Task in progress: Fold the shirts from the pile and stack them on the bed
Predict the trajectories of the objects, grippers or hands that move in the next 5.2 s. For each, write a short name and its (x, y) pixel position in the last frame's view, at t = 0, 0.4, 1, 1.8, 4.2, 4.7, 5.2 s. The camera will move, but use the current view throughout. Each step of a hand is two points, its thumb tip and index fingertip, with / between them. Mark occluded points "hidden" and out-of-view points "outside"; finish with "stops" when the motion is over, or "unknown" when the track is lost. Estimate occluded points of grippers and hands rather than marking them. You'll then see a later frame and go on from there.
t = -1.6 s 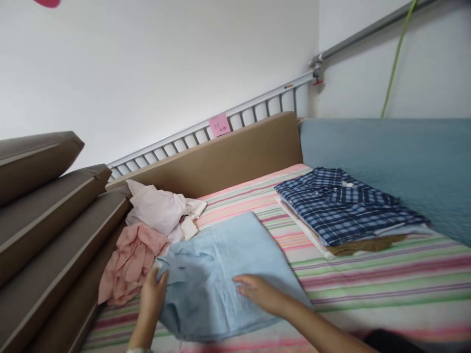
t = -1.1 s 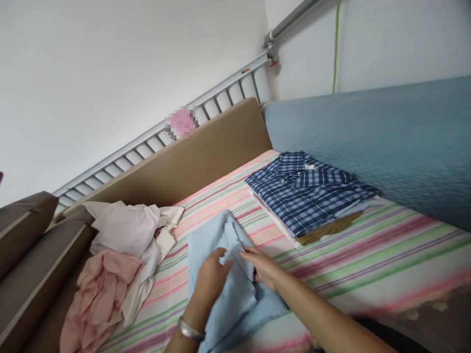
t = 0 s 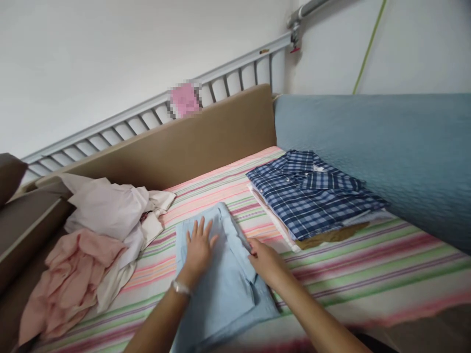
light blue shirt: (221, 277) (212, 271) (212, 271) (204, 284) (225, 283) (325, 151) (310, 190)
left hand: (214, 237)/(212, 222) (211, 299)/(207, 275) (207, 303)/(204, 279) (171, 319)/(173, 314) unknown
right hand: (251, 257)/(243, 240) (241, 252)/(237, 237) (228, 308)/(219, 288) (231, 281)/(232, 273) (240, 276)/(233, 261) outside/(433, 150) (329, 208)/(324, 215)

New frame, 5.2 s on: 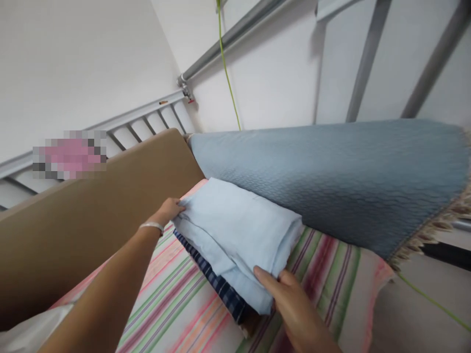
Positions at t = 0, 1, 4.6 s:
light blue shirt: (237, 235) (237, 255) (237, 255)
right hand: (254, 267)/(255, 273) (205, 212)/(203, 204) unknown

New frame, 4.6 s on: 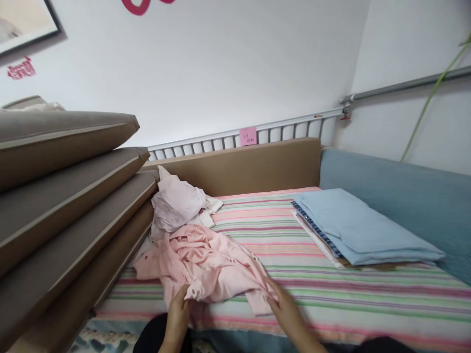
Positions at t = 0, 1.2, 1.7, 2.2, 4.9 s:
pink embroidered shirt: (206, 267) (224, 292) (222, 306) (241, 320) (203, 165)
left hand: (188, 294)/(195, 285) (179, 265)/(179, 262) outside outside (113, 166)/(117, 168)
right hand: (270, 290)/(265, 275) (278, 264)/(278, 260) unknown

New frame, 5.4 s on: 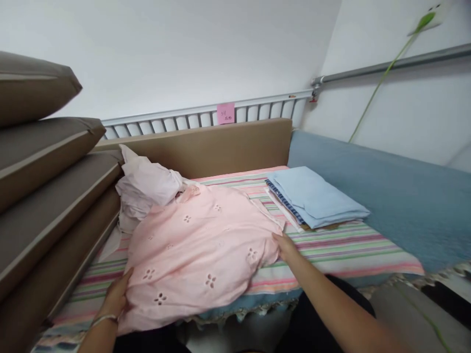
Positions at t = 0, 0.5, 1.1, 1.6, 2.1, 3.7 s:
pink embroidered shirt: (202, 250) (204, 251) (194, 259) (201, 269) (196, 254) (193, 250)
right hand: (270, 230)/(269, 225) (255, 262)/(254, 259) (269, 245)/(264, 244) (270, 259)/(266, 257) (260, 238)/(258, 235) (256, 233)/(257, 232)

